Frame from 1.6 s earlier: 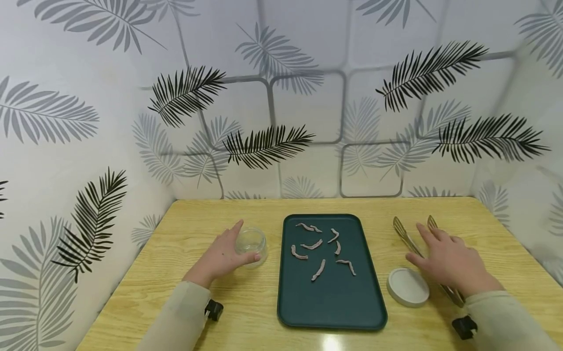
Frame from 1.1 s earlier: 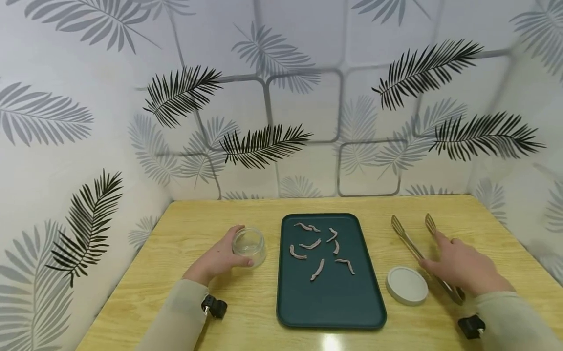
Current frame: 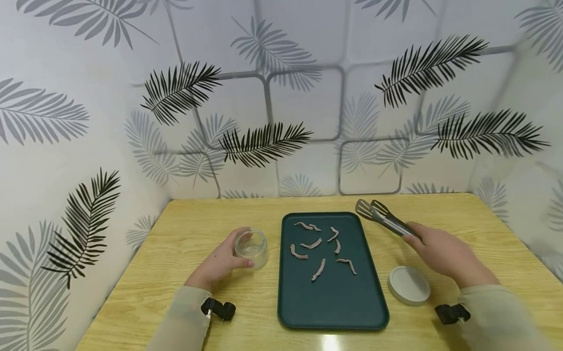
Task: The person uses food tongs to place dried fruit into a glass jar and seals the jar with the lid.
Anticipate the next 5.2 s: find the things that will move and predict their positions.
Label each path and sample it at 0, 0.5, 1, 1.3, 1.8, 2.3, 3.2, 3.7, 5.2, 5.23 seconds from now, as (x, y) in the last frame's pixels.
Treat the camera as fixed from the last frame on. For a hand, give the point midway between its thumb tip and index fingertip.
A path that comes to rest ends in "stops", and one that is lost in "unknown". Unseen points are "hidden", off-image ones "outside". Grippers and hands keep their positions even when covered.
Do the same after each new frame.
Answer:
metal food tongs: (391, 222) (363, 220) (335, 246) (331, 254) (331, 254) (328, 248) (299, 238) (292, 240) (352, 245) (352, 247)
dried fruit strip: (296, 255) (296, 255) (296, 255) (296, 255) (297, 251) (294, 242) (263, 231) (258, 238) hidden hidden
right hand: (394, 227) (370, 223) (347, 244) (344, 250) (345, 251) (344, 245) (320, 237) (313, 239) (364, 243) (365, 244)

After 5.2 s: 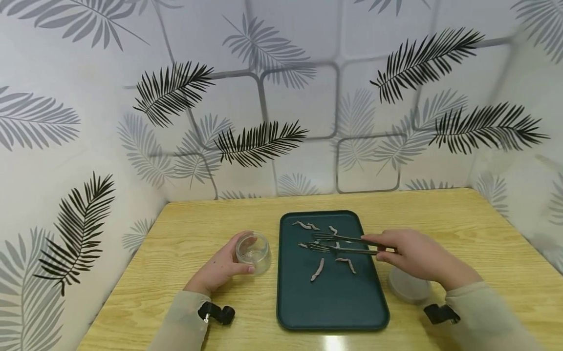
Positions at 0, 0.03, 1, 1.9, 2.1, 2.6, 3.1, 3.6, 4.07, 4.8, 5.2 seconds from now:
metal food tongs: (350, 245) (350, 247) (356, 265) (350, 253) (344, 247) (324, 239) (296, 237) (291, 241) (300, 237) (335, 230) (341, 227)
dried fruit strip: (318, 270) (318, 270) (315, 271) (310, 252) (304, 245) (287, 235) (261, 236) (254, 249) hidden hidden hidden
right hand: (362, 242) (363, 243) (370, 257) (364, 248) (360, 244) (342, 236) (317, 235) (312, 238) (320, 235) (349, 229) (353, 228)

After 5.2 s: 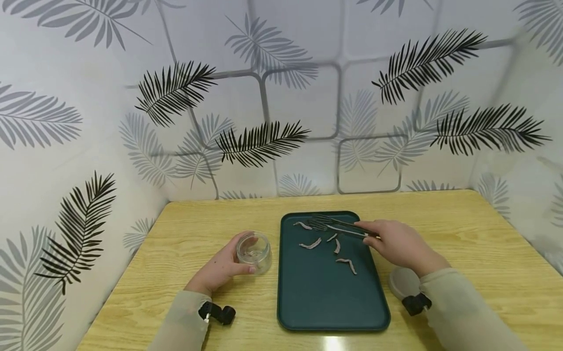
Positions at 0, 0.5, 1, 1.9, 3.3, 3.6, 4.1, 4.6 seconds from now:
metal food tongs: (342, 227) (343, 229) (344, 229) (332, 229) (293, 245) (295, 242) (329, 227) (348, 226)
dried fruit strip: (315, 226) (316, 226) (316, 225) (300, 222) (259, 240) hidden hidden hidden
right hand: (354, 228) (354, 230) (355, 230) (346, 230) (314, 246) (317, 243) (341, 230) (360, 227)

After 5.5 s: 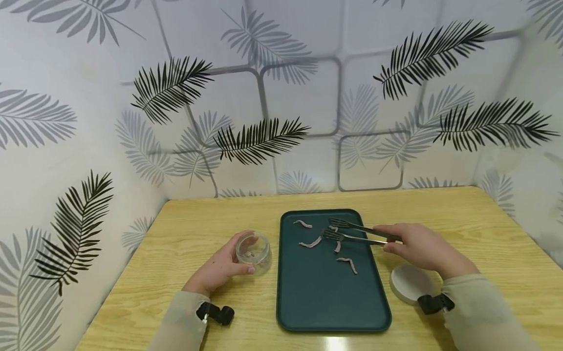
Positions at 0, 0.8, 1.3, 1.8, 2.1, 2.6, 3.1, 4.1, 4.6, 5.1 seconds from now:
metal food tongs: (363, 235) (365, 232) (363, 230) (347, 226) (324, 227) (293, 230) (280, 236) (315, 229) (363, 232) (380, 241)
dried fruit strip: (334, 230) (337, 228) (335, 225) (318, 220) (294, 222) (263, 228) (251, 235) hidden hidden hidden
right hand: (371, 233) (374, 231) (371, 229) (359, 228) (338, 227) (310, 229) (301, 233) (332, 230) (371, 232) (389, 239)

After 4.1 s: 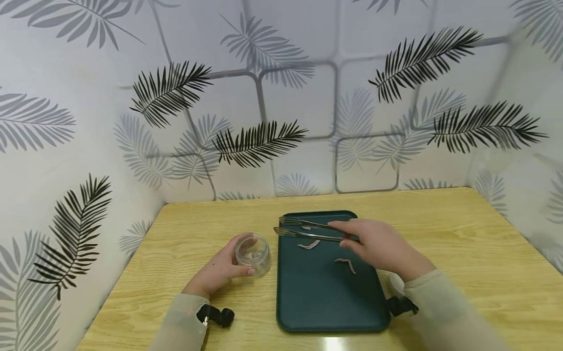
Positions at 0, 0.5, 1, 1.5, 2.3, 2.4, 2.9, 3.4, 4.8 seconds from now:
metal food tongs: (313, 230) (360, 232) (377, 241) (378, 242) (369, 240) (367, 239) (351, 237) (328, 233) (282, 241)
dried fruit strip: (347, 240) (347, 240) (347, 240) (348, 237) (340, 234) (338, 233) (322, 232) (298, 229) (253, 242)
right hand: (331, 231) (369, 233) (386, 239) (387, 242) (380, 240) (378, 239) (364, 237) (343, 233) (302, 238)

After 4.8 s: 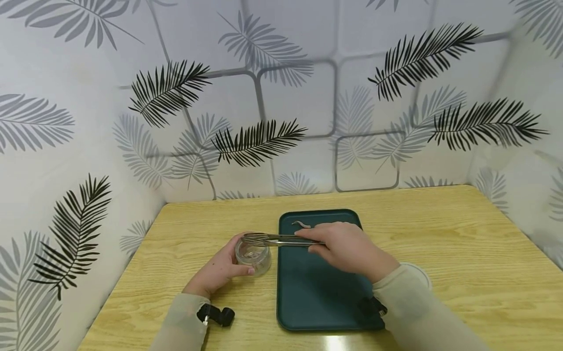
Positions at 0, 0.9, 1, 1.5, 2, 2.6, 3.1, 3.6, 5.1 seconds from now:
metal food tongs: (281, 240) (335, 239) (344, 240) (379, 254) (380, 257) (379, 254) (371, 247) (355, 242) (280, 238)
dried fruit strip: (348, 260) (348, 260) (348, 260) (348, 260) (348, 260) (347, 255) (338, 249) (321, 244) (250, 245)
right hand: (302, 237) (348, 236) (355, 239) (389, 249) (390, 253) (390, 251) (383, 246) (368, 241) (302, 236)

